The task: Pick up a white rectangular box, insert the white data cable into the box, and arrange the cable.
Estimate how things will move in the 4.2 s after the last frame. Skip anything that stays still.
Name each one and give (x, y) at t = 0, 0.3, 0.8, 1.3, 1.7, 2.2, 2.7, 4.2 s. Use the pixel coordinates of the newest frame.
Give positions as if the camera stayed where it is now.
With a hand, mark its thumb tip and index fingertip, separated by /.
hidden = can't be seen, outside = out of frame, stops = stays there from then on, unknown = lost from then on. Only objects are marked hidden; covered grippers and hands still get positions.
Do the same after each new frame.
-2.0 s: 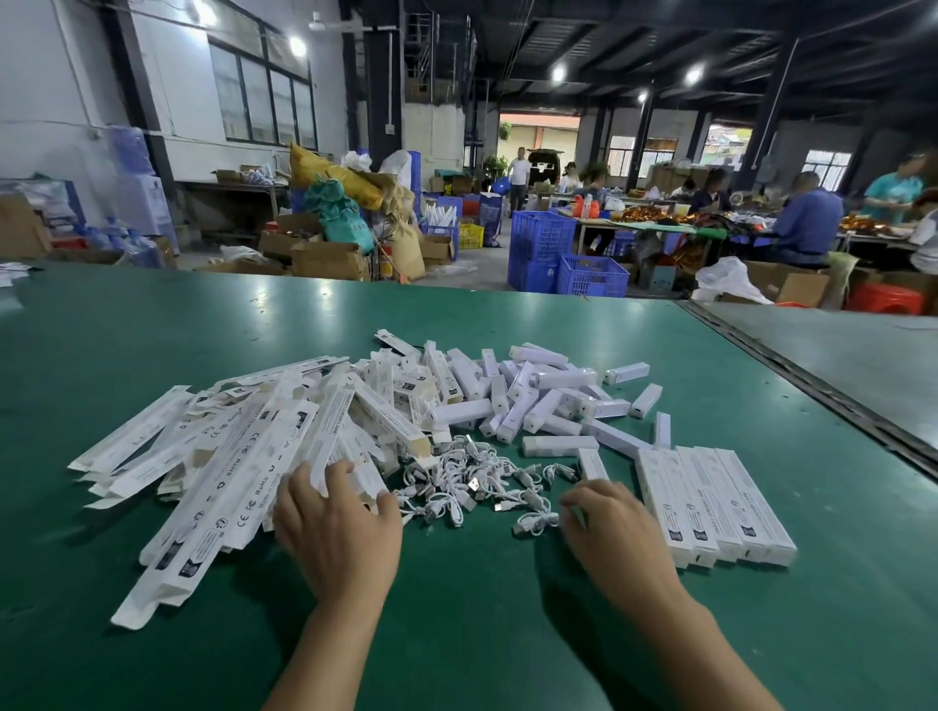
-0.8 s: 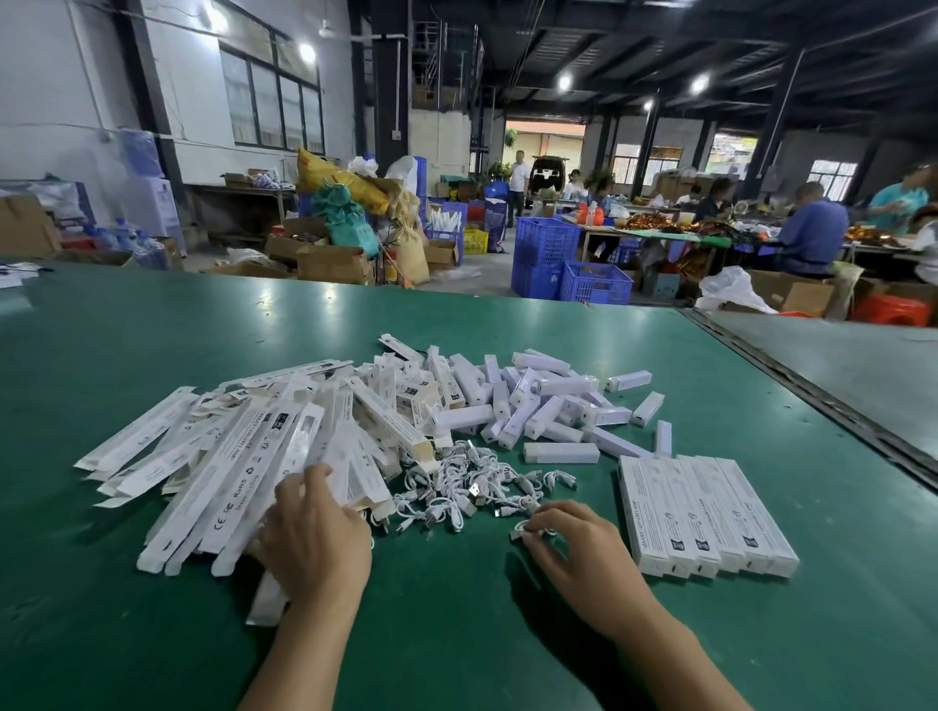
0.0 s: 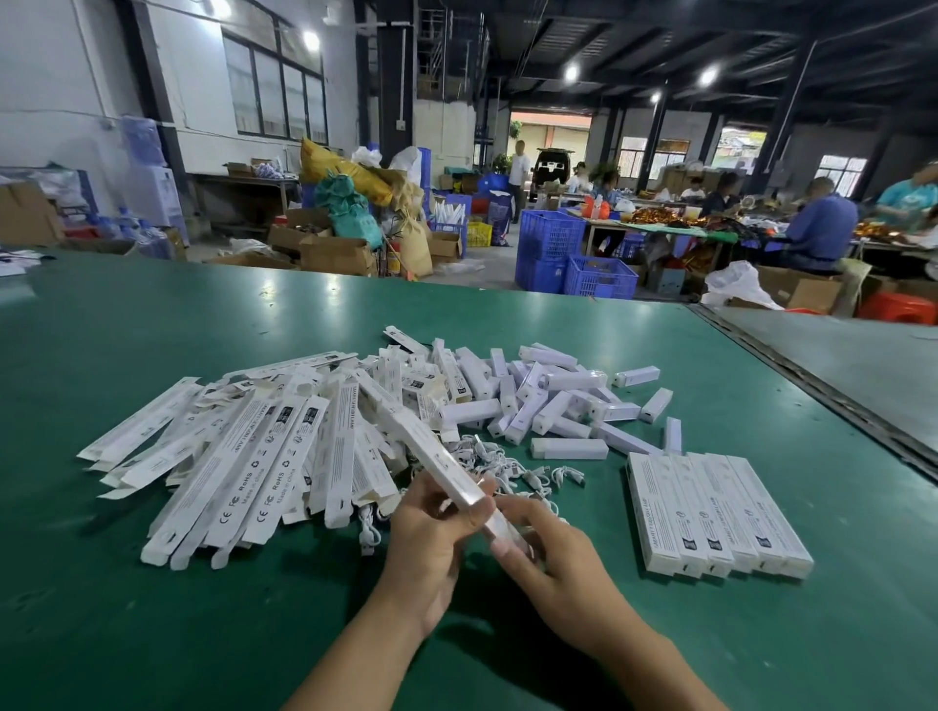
white printed folding box: (457, 481) (464, 493) (463, 501) (463, 514) (486, 481) (522, 473) (501, 470) (488, 465)
left hand: (495, 515)/(473, 471) (503, 517)/(499, 484) (471, 485)/(463, 456) (453, 470)/(457, 476) (487, 494)/(477, 459) (533, 555)/(518, 470) (549, 550)/(519, 462) (510, 502)/(506, 472)
right hand: (491, 541)/(482, 512) (495, 543)/(487, 522) (491, 543)/(488, 524) (492, 550)/(484, 539) (505, 524)/(510, 508) (552, 487)/(517, 481) (539, 498)/(537, 521) (543, 538)/(512, 522)

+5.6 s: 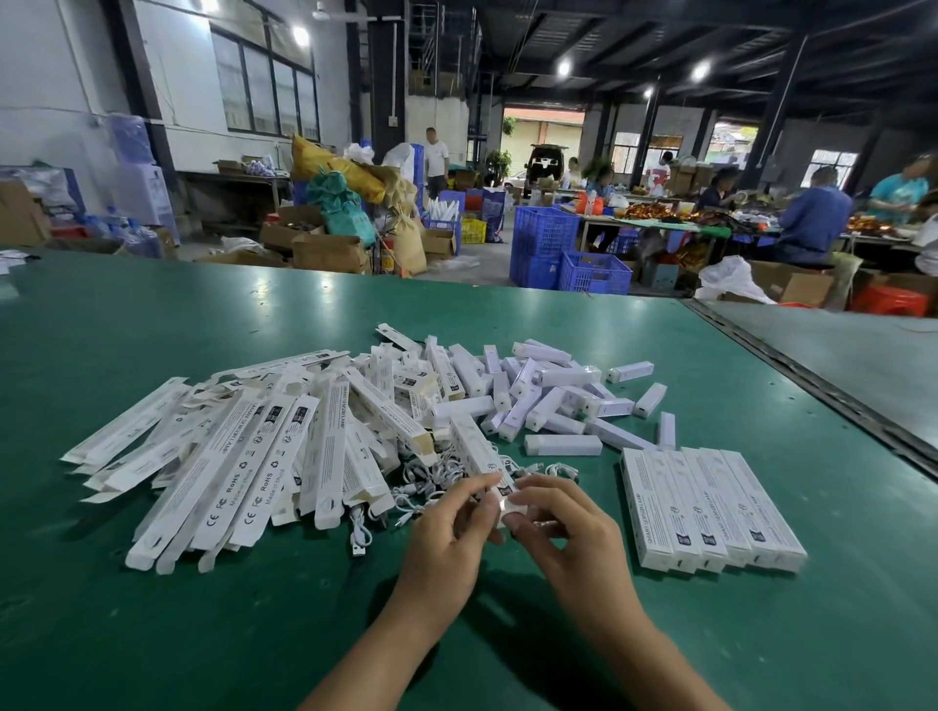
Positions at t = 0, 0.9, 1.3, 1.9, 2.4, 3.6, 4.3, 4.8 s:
white printed folding box: (481, 460) (436, 403) (502, 436) (489, 436) (466, 421) (485, 454) (483, 452) (526, 496)
left hand: (494, 493)/(508, 475) (485, 487)/(481, 455) (494, 514)/(507, 470) (508, 515)/(518, 476) (483, 490)/(492, 459) (490, 489)/(503, 466) (510, 497)/(517, 475) (489, 484)/(515, 489)
right hand: (510, 520)/(508, 505) (502, 526)/(501, 527) (500, 517)/(514, 503) (535, 494)/(524, 471) (576, 462)/(556, 442) (503, 516)/(493, 499) (516, 511)/(516, 503) (543, 512)/(537, 449)

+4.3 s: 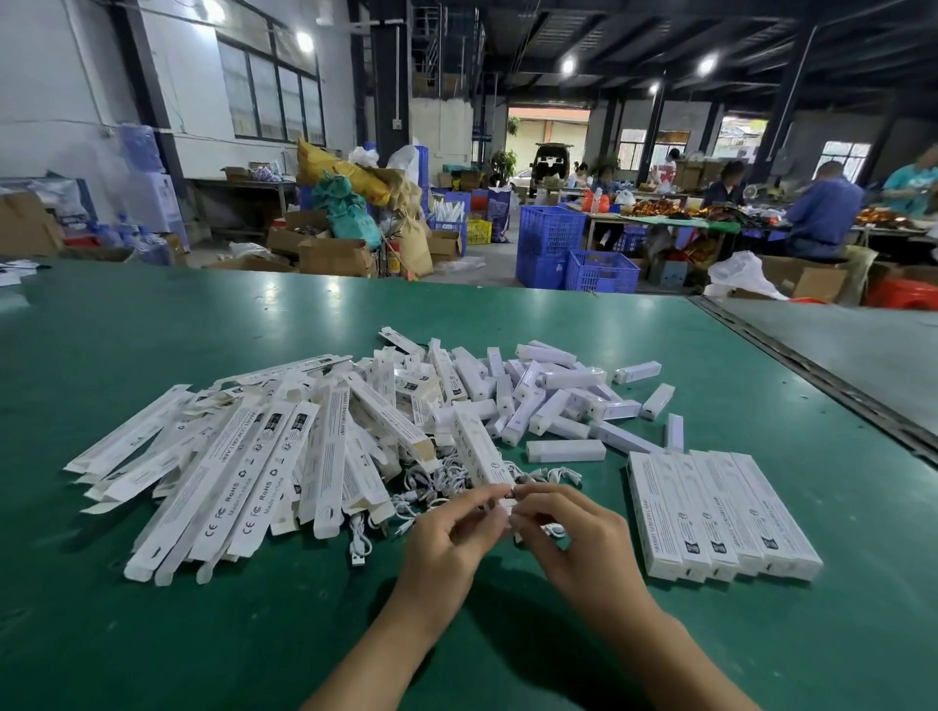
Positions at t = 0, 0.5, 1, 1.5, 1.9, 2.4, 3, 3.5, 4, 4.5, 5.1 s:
white printed folding box: (482, 459) (527, 504) (492, 492) (455, 481) (420, 475) (409, 472) (415, 472) (405, 473) (412, 476) (432, 485) (439, 488)
small white light bar: hidden hidden hidden hidden hidden hidden (575, 440) (524, 495) (523, 514) (552, 505) hidden
left hand: (510, 506)/(518, 483) (488, 493)/(514, 498) (528, 514)/(528, 508) (473, 486)/(477, 499) (443, 472)/(458, 485) (435, 470)/(446, 482) (434, 467)/(446, 480) (424, 463)/(440, 475) (436, 471)/(450, 480) (460, 485)/(467, 487) (477, 491)/(478, 493)
right hand: (518, 519)/(517, 511) (545, 521)/(537, 456) (523, 513)/(507, 503) (554, 475)/(559, 441) (538, 415)/(565, 392) (529, 423)/(553, 414) (566, 451)/(566, 401) (531, 509)/(526, 495) (529, 517)/(518, 503) (530, 492)/(574, 476) (521, 488)/(507, 460)

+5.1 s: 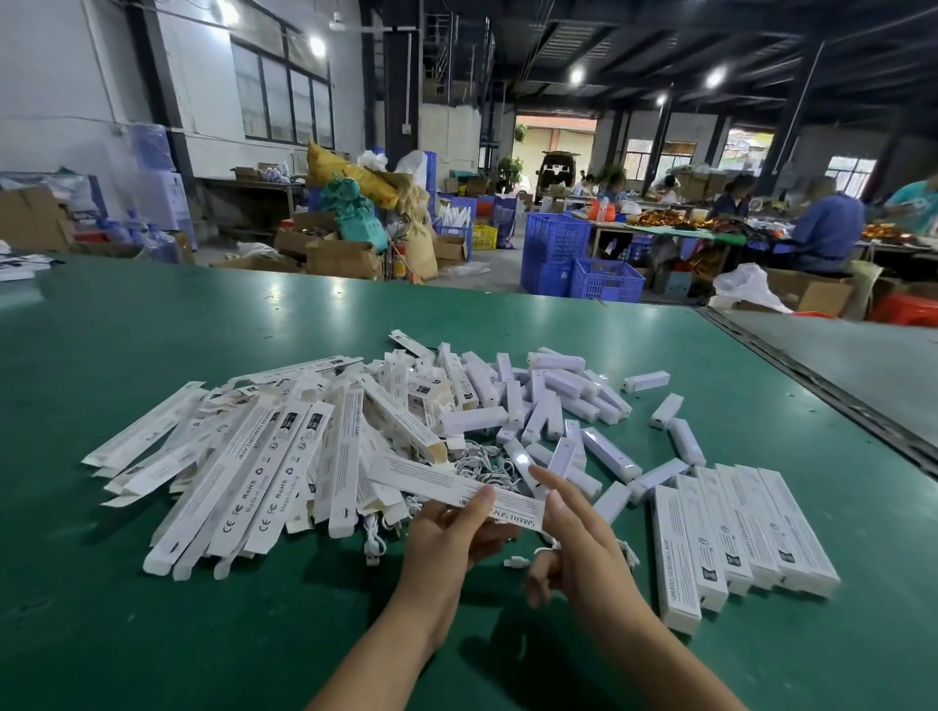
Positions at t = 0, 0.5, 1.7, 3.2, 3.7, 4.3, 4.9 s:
white printed folding box: (456, 491) (426, 486) (429, 487) (495, 516) (476, 504) (450, 493) (417, 488)
coiled white data cable: (533, 559) (534, 558) (570, 534) (533, 509) (557, 510) (569, 527) (553, 519)
left hand: (495, 495)/(493, 497) (449, 476)/(461, 492) (449, 479)/(458, 495) (508, 497)/(534, 506) (489, 493)/(509, 510) (465, 484)/(477, 494) (431, 473)/(440, 486)
right hand: (541, 493)/(525, 465) (523, 521)/(522, 498) (588, 478)/(581, 471) (529, 503)/(513, 482) (557, 493)/(552, 458) (563, 500)/(569, 476) (572, 533)/(566, 499)

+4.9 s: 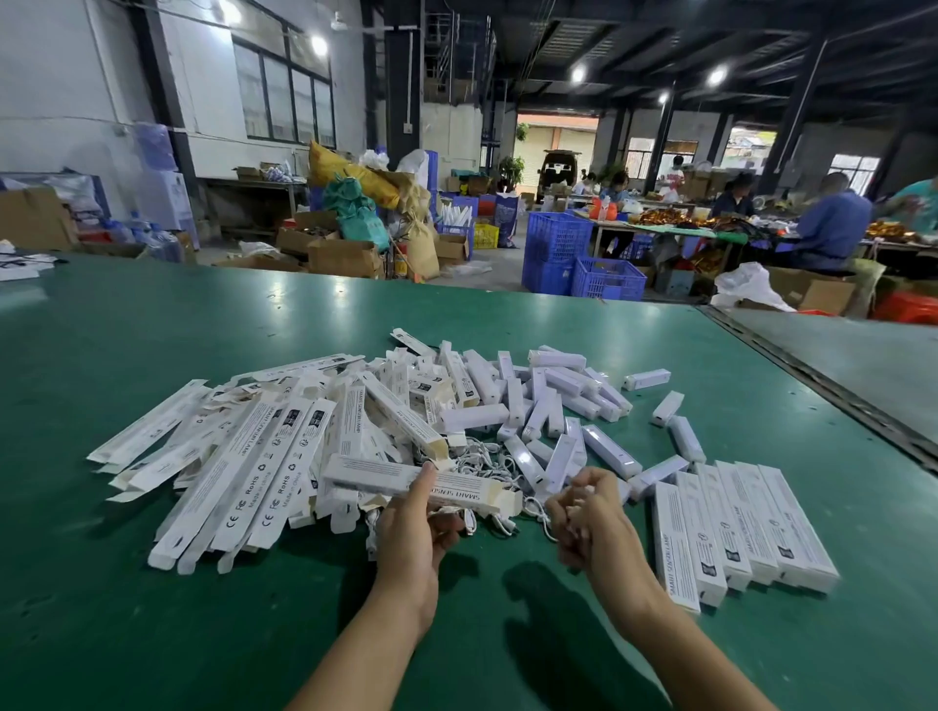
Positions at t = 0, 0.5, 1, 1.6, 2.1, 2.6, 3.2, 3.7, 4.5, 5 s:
white printed folding box: (418, 484) (415, 482) (424, 482) (430, 482) (440, 484) (451, 488) (457, 491) (456, 491) (457, 493) (442, 488)
coiled white data cable: (553, 515) (535, 508) (528, 510) (527, 515) (533, 510) (538, 510) (542, 506) (543, 506) (552, 511) (538, 503)
left hand: (431, 469)/(440, 482) (432, 470)/(441, 482) (442, 472)/(455, 483) (452, 473)/(466, 479) (469, 477)/(473, 496) (489, 492)/(488, 497) (494, 495)/(495, 492) (499, 498)/(494, 496) (503, 500)/(501, 491) (485, 494)/(478, 475)
right hand: (572, 528)/(566, 494) (515, 523)/(512, 492) (517, 523)/(525, 508) (519, 524)/(513, 518) (531, 518)/(536, 510) (531, 526)/(537, 511) (542, 517)/(540, 505) (541, 517)/(540, 497) (549, 500)/(561, 479) (539, 519)/(531, 492)

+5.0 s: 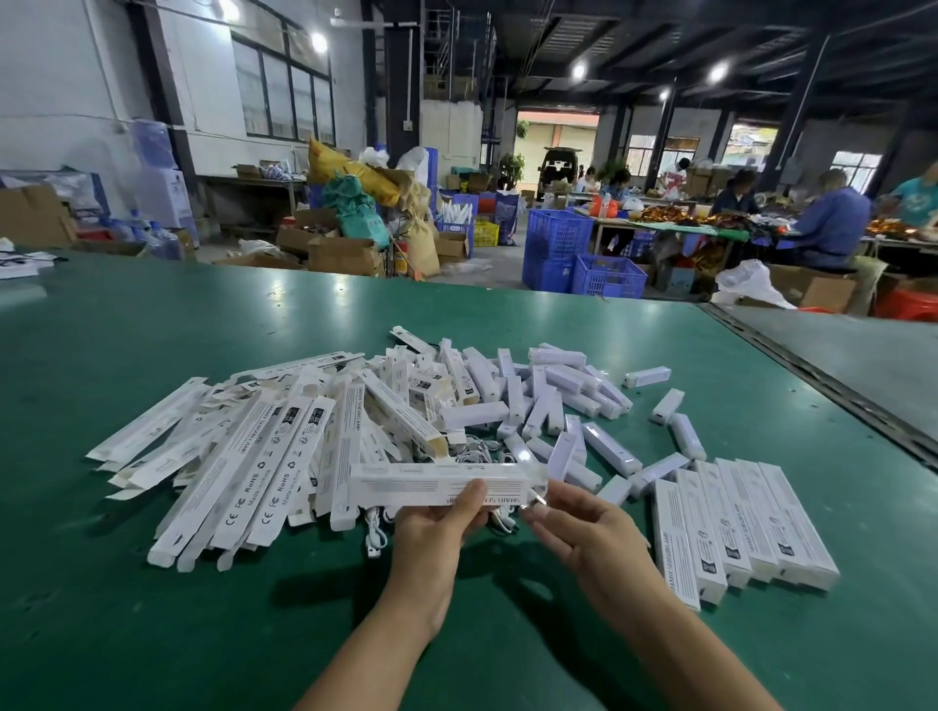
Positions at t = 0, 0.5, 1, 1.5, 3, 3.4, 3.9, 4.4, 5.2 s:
white printed folding box: (441, 485) (445, 489) (451, 494) (449, 493) (469, 463) (483, 453) (494, 468) (495, 466) (506, 476)
left hand: (485, 492)/(477, 473) (486, 497)/(477, 476) (492, 503)/(492, 494) (488, 499)/(486, 484) (497, 496)/(467, 437) (513, 500)/(487, 438) (497, 493)/(515, 465) (498, 495)/(518, 471) (505, 510)/(529, 490)
right hand: (538, 517)/(530, 489) (543, 501)/(541, 483) (551, 499)/(545, 491) (538, 502)/(538, 501) (506, 532)/(514, 527) (509, 532)/(509, 518) (506, 528)/(511, 515) (514, 523)/(516, 513) (521, 522)/(533, 511)

